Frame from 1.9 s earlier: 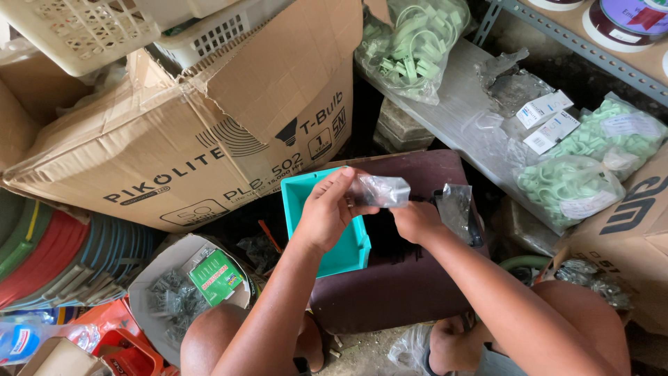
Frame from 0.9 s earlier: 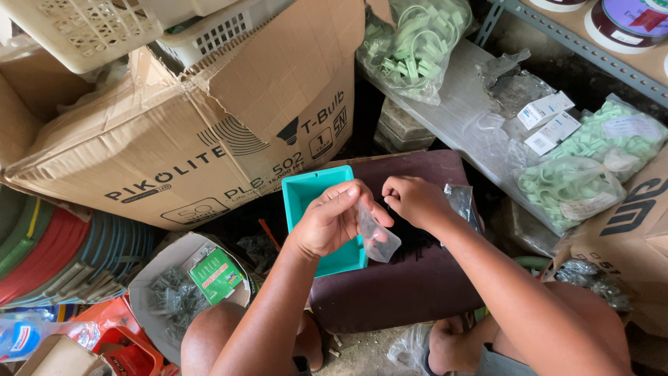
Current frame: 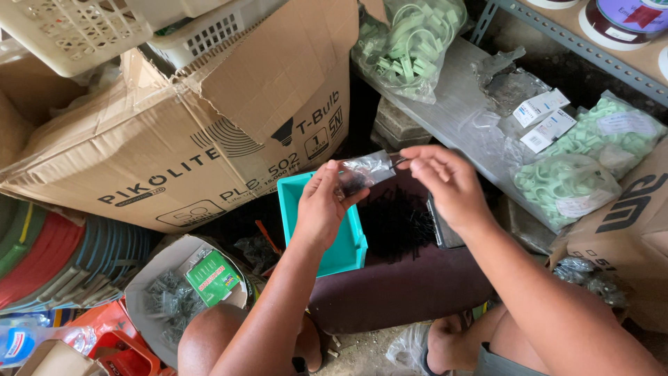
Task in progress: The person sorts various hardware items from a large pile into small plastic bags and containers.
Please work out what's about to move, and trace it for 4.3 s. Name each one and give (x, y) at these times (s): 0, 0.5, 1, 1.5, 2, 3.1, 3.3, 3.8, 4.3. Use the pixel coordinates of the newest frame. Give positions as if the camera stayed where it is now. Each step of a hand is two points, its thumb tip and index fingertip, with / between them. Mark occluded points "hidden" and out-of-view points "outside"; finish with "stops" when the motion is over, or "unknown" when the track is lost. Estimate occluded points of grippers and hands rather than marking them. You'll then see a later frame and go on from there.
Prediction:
left hand: (331, 164)/(346, 167) (343, 168)/(361, 170) (344, 170)/(360, 170) (333, 166)/(346, 171) (329, 163)/(343, 168) (328, 163)/(342, 168) (332, 164)/(346, 168) (343, 170)/(355, 173) (345, 168)/(362, 170)
right hand: (412, 163)/(403, 152) (375, 200)/(360, 182) (382, 195)/(380, 183) (401, 168)/(400, 167) (385, 220)/(379, 215) (404, 157)/(405, 149) (413, 153)/(416, 144) (387, 177)/(377, 168) (377, 198)/(370, 182)

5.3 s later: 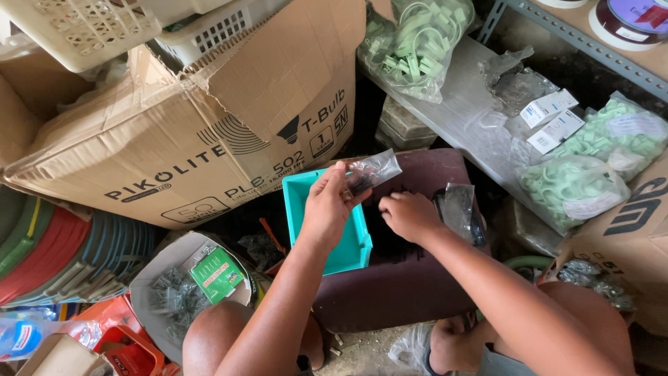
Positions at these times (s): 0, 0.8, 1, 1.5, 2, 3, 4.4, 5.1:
small clear plastic bag of black hardware: (373, 171) (371, 170) (372, 171) (372, 173) (369, 170) (378, 174) (387, 176) (386, 177)
left hand: (340, 164)/(354, 166) (338, 163)/(352, 165) (338, 163)/(352, 166) (338, 164)/(351, 168) (334, 160)/(350, 163) (344, 166)/(359, 167) (370, 181)/(370, 169) (358, 175)/(366, 172)
right hand: (384, 211)/(385, 213) (384, 210)/(391, 207) (373, 204)/(377, 195) (374, 204)/(375, 201) (378, 198)/(371, 190) (411, 164)/(417, 153) (417, 165)/(418, 159) (433, 156)/(429, 152)

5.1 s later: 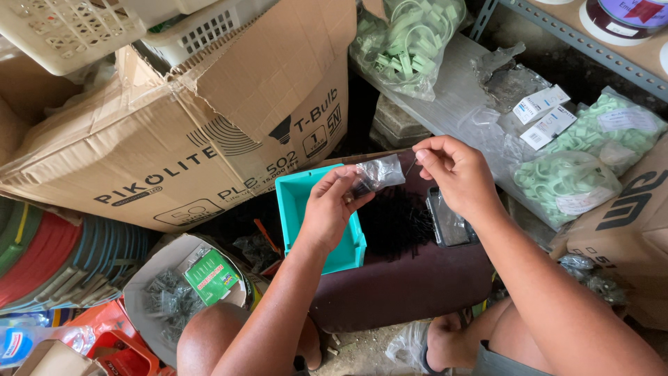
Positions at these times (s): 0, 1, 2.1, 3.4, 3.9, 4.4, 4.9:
small clear plastic bag of black hardware: (378, 175) (376, 179) (373, 178) (361, 171) stops
left hand: (350, 174)/(357, 171) (353, 176)/(363, 172) (345, 175)/(357, 171) (327, 163)/(339, 162) (328, 163)/(340, 165) stops
right hand: (423, 153)/(420, 150) (399, 180)/(390, 169) (391, 191)/(390, 184) (410, 216)/(411, 219) (409, 205)/(408, 211) (401, 184)/(390, 183) (397, 168)/(394, 157)

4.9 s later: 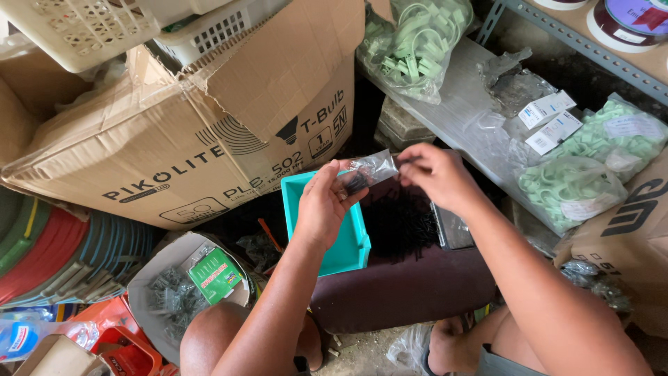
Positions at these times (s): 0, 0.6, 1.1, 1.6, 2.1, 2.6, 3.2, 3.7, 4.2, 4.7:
left hand: (334, 163)/(342, 168) (342, 165)/(356, 166) (350, 171)/(363, 169) (349, 169)/(362, 168) (337, 164)/(351, 163) (337, 164)/(351, 163) (333, 162)/(348, 162) (339, 164)/(355, 160) (345, 168)/(359, 165) (348, 166)/(364, 164)
right hand: (404, 169)/(400, 159) (408, 161)/(411, 152) (385, 178)/(376, 164) (397, 184)/(394, 174) (387, 201)/(389, 206) (379, 219)/(380, 222) (403, 198)/(393, 197) (415, 155)/(417, 144) (397, 164)/(389, 153) (371, 195)/(361, 172)

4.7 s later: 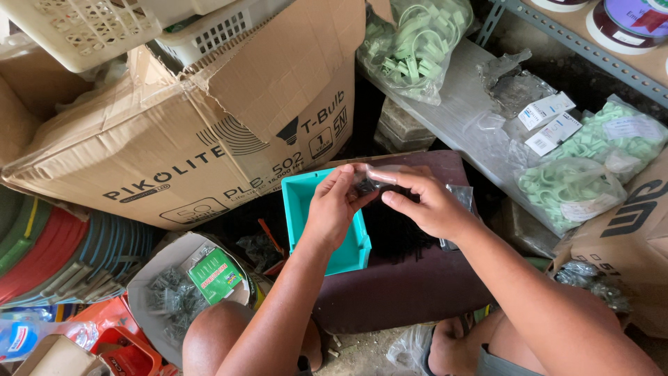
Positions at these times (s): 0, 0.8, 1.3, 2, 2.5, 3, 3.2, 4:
pinch of thin black nails: hidden hidden hidden hidden (380, 215) (406, 155) (402, 156) hidden
left hand: (349, 167)/(365, 164) (338, 163)/(353, 159) (337, 163)/(353, 159) (334, 161)/(351, 160) (333, 161)/(350, 160) (333, 159)/(350, 158) (334, 159)/(350, 159) (343, 163)/(359, 164)
right hand: (373, 195)/(362, 172) (389, 199)/(388, 199) (380, 236)/(378, 232) (383, 219)/(390, 225) (388, 217)/(383, 214) (400, 170)/(405, 152) (401, 164)/(404, 154) (415, 159)/(416, 147)

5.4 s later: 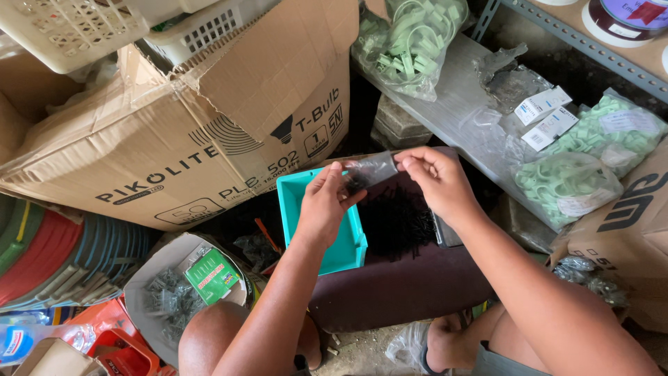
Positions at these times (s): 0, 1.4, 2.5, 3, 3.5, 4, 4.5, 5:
right hand: (402, 162)/(394, 155) (392, 205)/(391, 205) (396, 172)/(383, 162) (391, 180)/(386, 170) (392, 191)/(389, 187) (381, 223)/(382, 221) (390, 199)/(387, 192) (416, 147)/(421, 138)

